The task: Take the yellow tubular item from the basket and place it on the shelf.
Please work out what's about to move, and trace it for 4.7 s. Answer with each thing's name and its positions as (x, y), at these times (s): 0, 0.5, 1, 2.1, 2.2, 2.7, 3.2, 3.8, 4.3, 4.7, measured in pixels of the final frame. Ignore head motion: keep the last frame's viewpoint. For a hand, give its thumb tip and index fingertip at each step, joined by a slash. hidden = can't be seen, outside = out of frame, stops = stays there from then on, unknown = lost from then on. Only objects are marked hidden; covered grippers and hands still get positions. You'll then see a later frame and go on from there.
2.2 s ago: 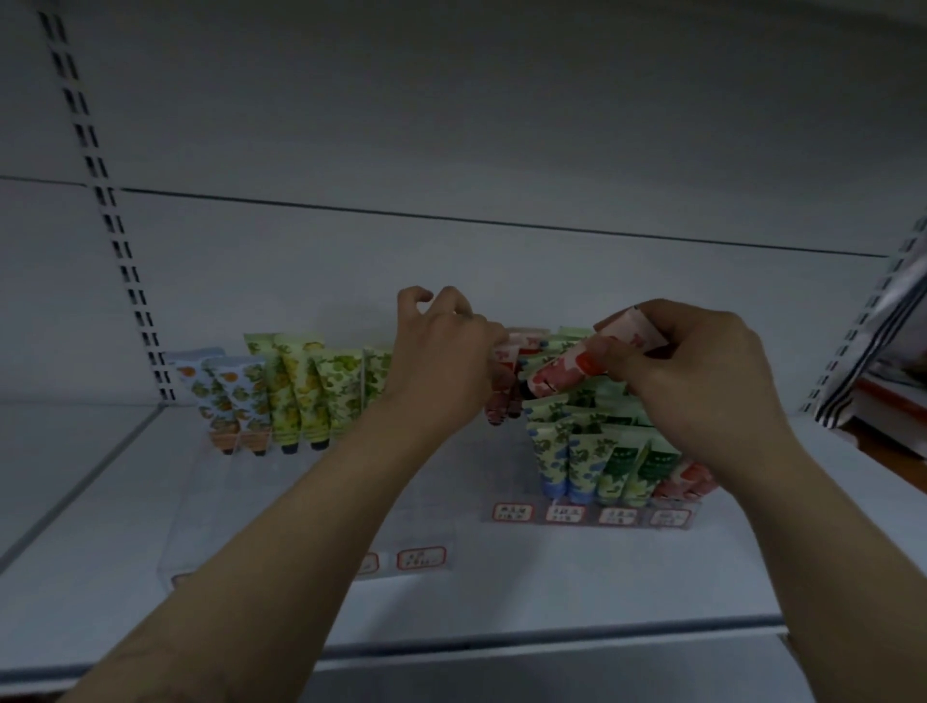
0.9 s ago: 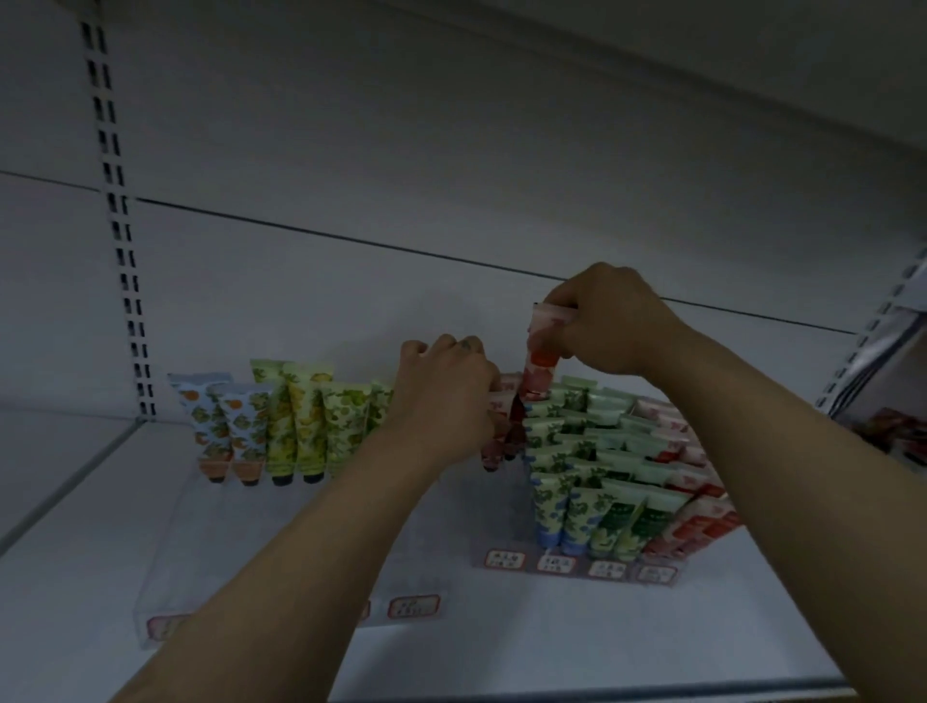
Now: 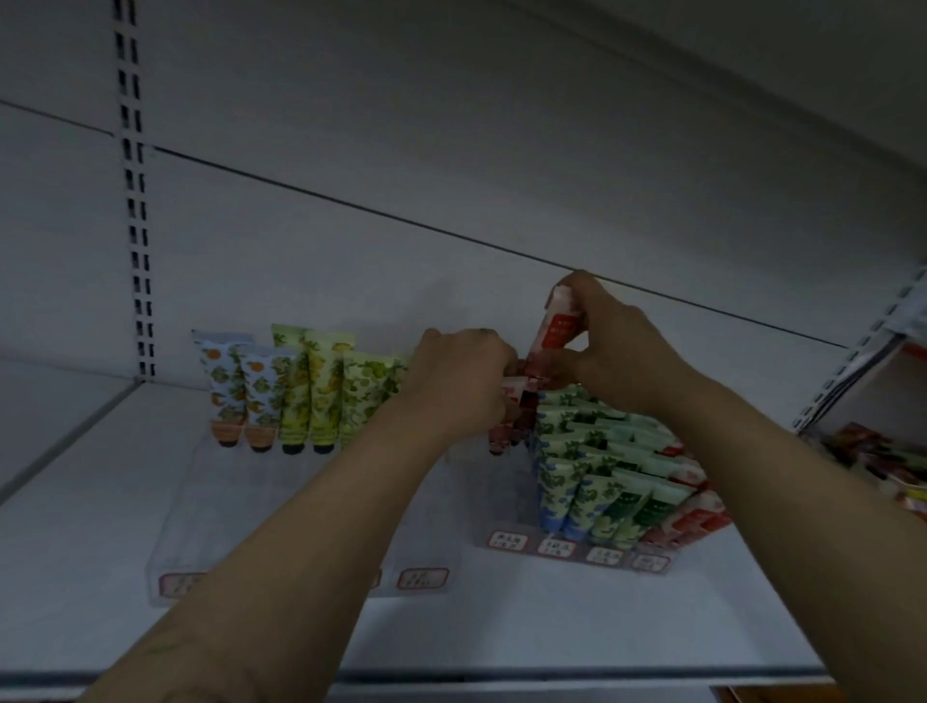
pink hand cream tube with red label: (550, 338) (542, 355) (532, 415) (526, 423) stops
left hand: (514, 397)/(498, 385) (520, 395)/(505, 385) (511, 393)/(509, 380) (507, 389)/(499, 383) (505, 388)/(499, 380) (502, 383)/(503, 386) (505, 389)/(509, 388) (514, 397)/(525, 390) (502, 394)/(510, 393) (511, 411)/(516, 397)
right hand: (533, 353)/(549, 310) (529, 382)/(544, 329) (562, 394)/(542, 395) (513, 383)/(536, 382) (517, 386)/(541, 384) (522, 386)/(552, 390) (529, 384)/(550, 398) (524, 387)/(537, 389) (536, 385)/(546, 387) (533, 378)/(584, 389)

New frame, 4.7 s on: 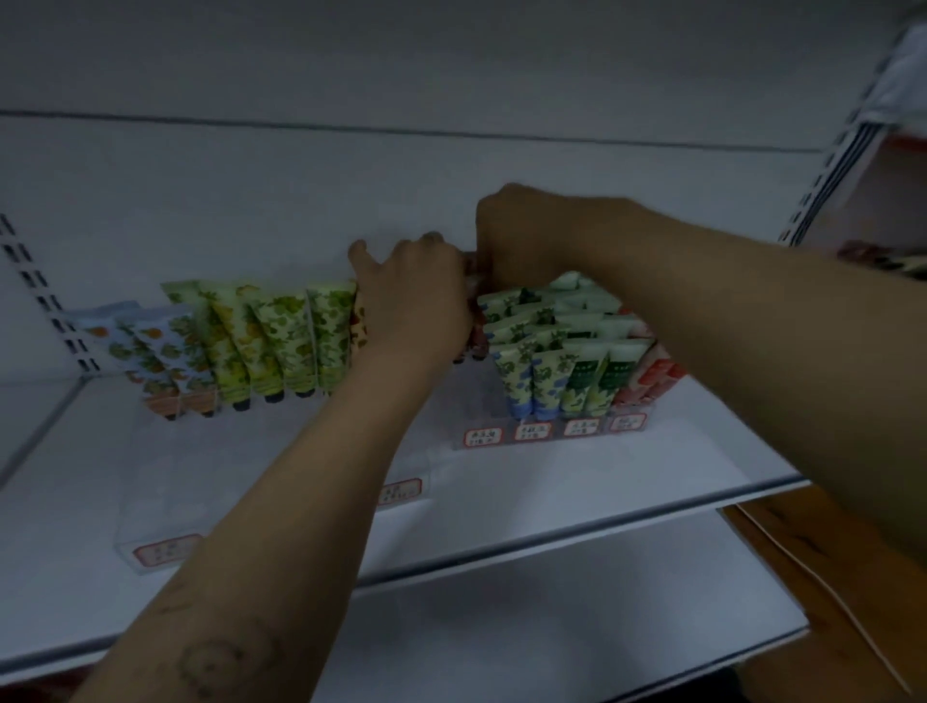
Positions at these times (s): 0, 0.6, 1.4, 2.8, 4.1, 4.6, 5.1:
pink hand cream tube with red label: hidden hidden outside hidden (531, 498) (458, 345) (447, 322)
pink hand cream tube with red label: hidden hidden hidden outside (591, 456) (535, 262) (528, 259)
left hand: (457, 313)/(458, 297) (498, 364)/(483, 302) outside outside (539, 458)/(516, 423) (454, 305)/(448, 300) (430, 286)/(419, 301)
right hand: (470, 272)/(519, 269) (537, 395)/(530, 271) outside outside (568, 408)/(565, 376) (532, 204)/(540, 200) (526, 203)/(532, 201)

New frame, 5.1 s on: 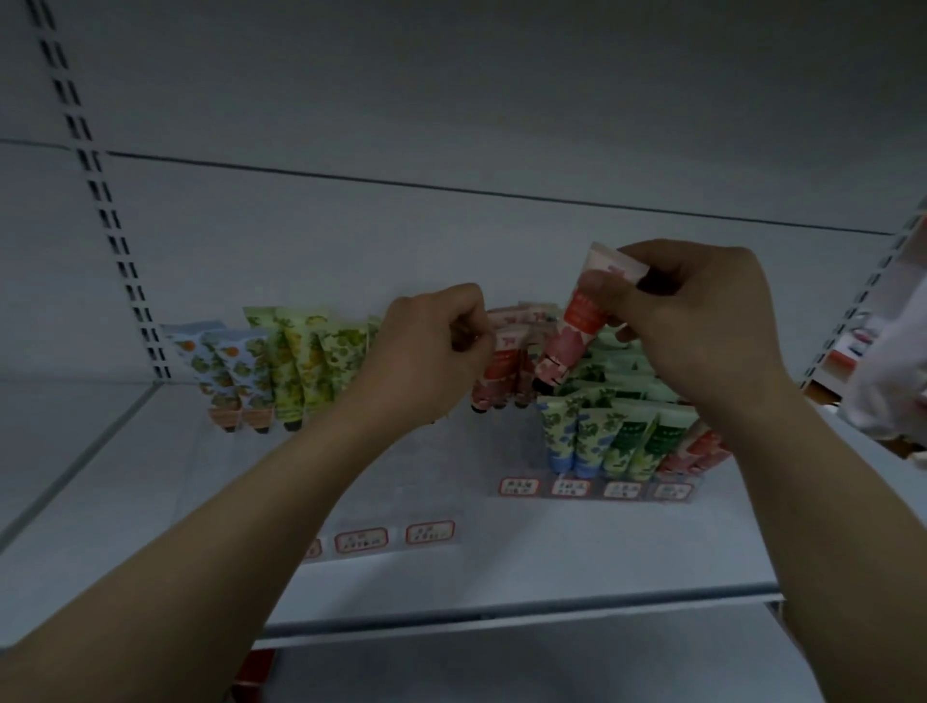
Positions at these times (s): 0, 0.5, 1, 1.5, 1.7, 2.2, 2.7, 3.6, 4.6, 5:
pink hand cream tube with red label: (498, 368) (516, 379) (500, 377) (498, 383) (497, 386) stops
pink hand cream tube with red label: (584, 316) (612, 328) (601, 322) (555, 274) (549, 281) (506, 275) (527, 337) (555, 277) (523, 381) (523, 388)
left hand: (483, 331)/(472, 344) (499, 349)/(500, 348) (483, 342)/(487, 334) (490, 354)/(503, 326) (500, 358)/(503, 331) (549, 303)/(520, 285) (545, 374)/(523, 350) (561, 309)/(534, 258) (505, 339)/(509, 327) (507, 340)/(504, 332)
right hand: (587, 263)/(593, 262) (615, 286)/(625, 281) (618, 282)/(623, 273) (558, 233)/(560, 228) (563, 250)/(564, 252) (552, 236)/(545, 225) (550, 333)/(551, 331) (543, 252)/(552, 240) (525, 354)/(533, 338) (527, 354)/(539, 343)

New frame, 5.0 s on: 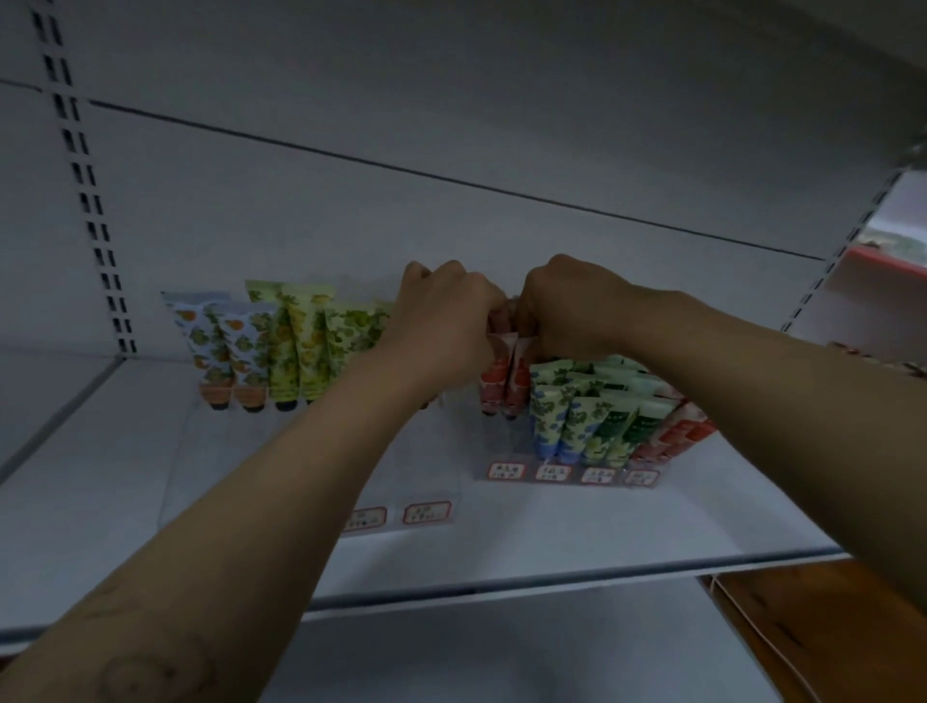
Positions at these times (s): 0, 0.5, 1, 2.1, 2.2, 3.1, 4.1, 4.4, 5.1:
pink hand cream tube with red label: hidden hidden hidden outside outside outside outside (606, 618) (511, 381)
pink hand cream tube with red label: hidden hidden hidden outside outside outside outside (626, 608) (612, 350)
left hand: (507, 330)/(503, 323) (505, 327)/(512, 322) (531, 396)/(529, 328) outside outside outside outside (621, 578)/(584, 560) (511, 372)/(507, 353)
right hand: (522, 345)/(532, 336) (644, 413)/(637, 357) (600, 525)/(624, 438) outside outside outside outside (615, 592)/(649, 613) (607, 333)/(627, 320)

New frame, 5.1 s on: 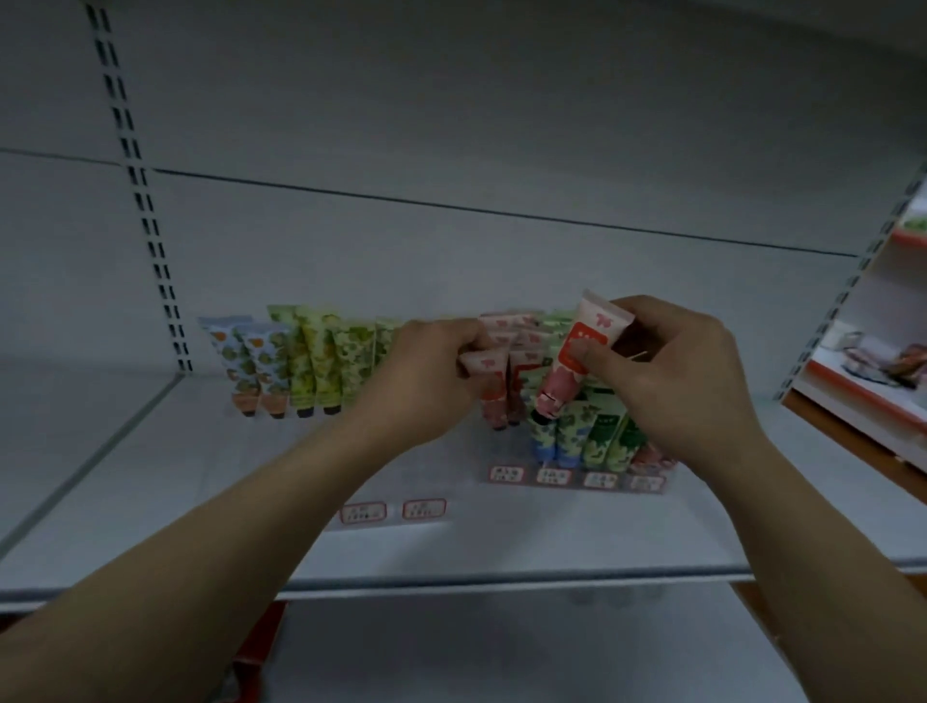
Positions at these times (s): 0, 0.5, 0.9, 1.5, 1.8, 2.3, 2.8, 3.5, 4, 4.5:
pink hand cream tube with red label: (491, 386) (499, 395) (494, 395) (500, 400) (496, 414) stops
pink hand cream tube with red label: (578, 354) (553, 298) (552, 318) (554, 297) (529, 321) (524, 320) (525, 331) (533, 351) (523, 398) (522, 398)
left hand: (497, 378)/(492, 360) (518, 376)/(509, 357) (501, 379)/(499, 369) (519, 368)/(509, 357) (530, 332)/(526, 309) (543, 333)/(536, 297) (539, 343)/(532, 318) (553, 344)/(533, 314) (534, 346)/(530, 349) (538, 357)/(520, 369)
right hand: (572, 338)/(583, 325) (546, 283)/(556, 271) (544, 309)/(550, 293) (548, 287)/(561, 264) (525, 316)/(542, 293) (549, 359)/(548, 369) (562, 359)/(562, 371) (560, 365)/(567, 376) (563, 360)/(566, 376) (539, 361)/(544, 354)

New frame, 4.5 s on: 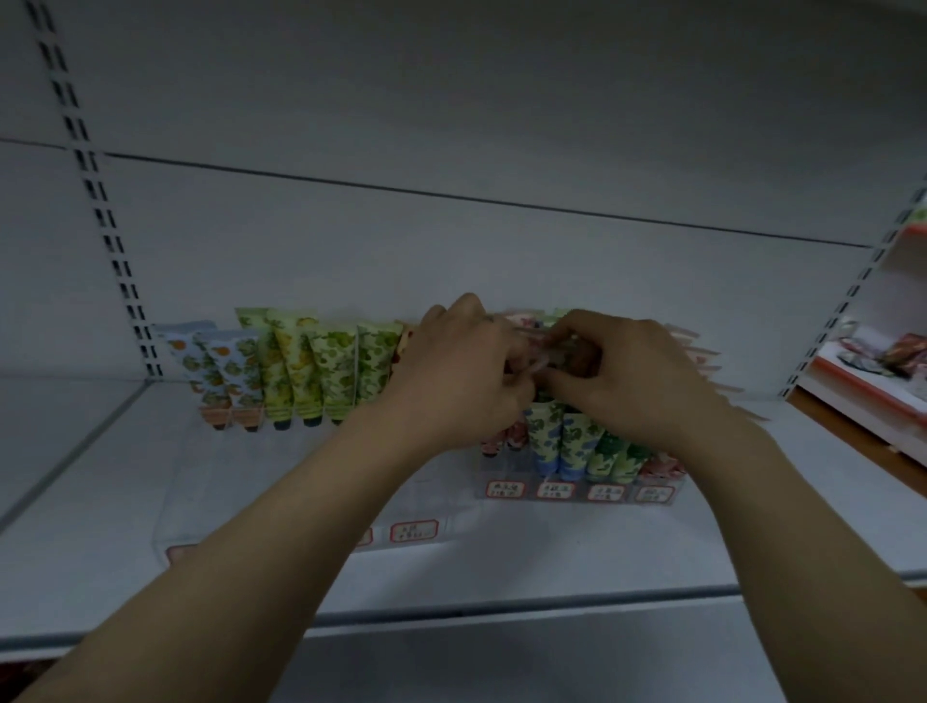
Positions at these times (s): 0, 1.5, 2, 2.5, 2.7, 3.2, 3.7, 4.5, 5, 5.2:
left hand: (539, 363)/(519, 376) (516, 367)/(492, 354) (513, 369)/(485, 366) (574, 504)/(555, 427) outside/(670, 691) outside outside outside outside outside
right hand: (540, 367)/(546, 359) (508, 368)/(537, 359) (502, 367)/(525, 353) (608, 524)/(628, 422) outside/(669, 617) outside outside outside outside outside

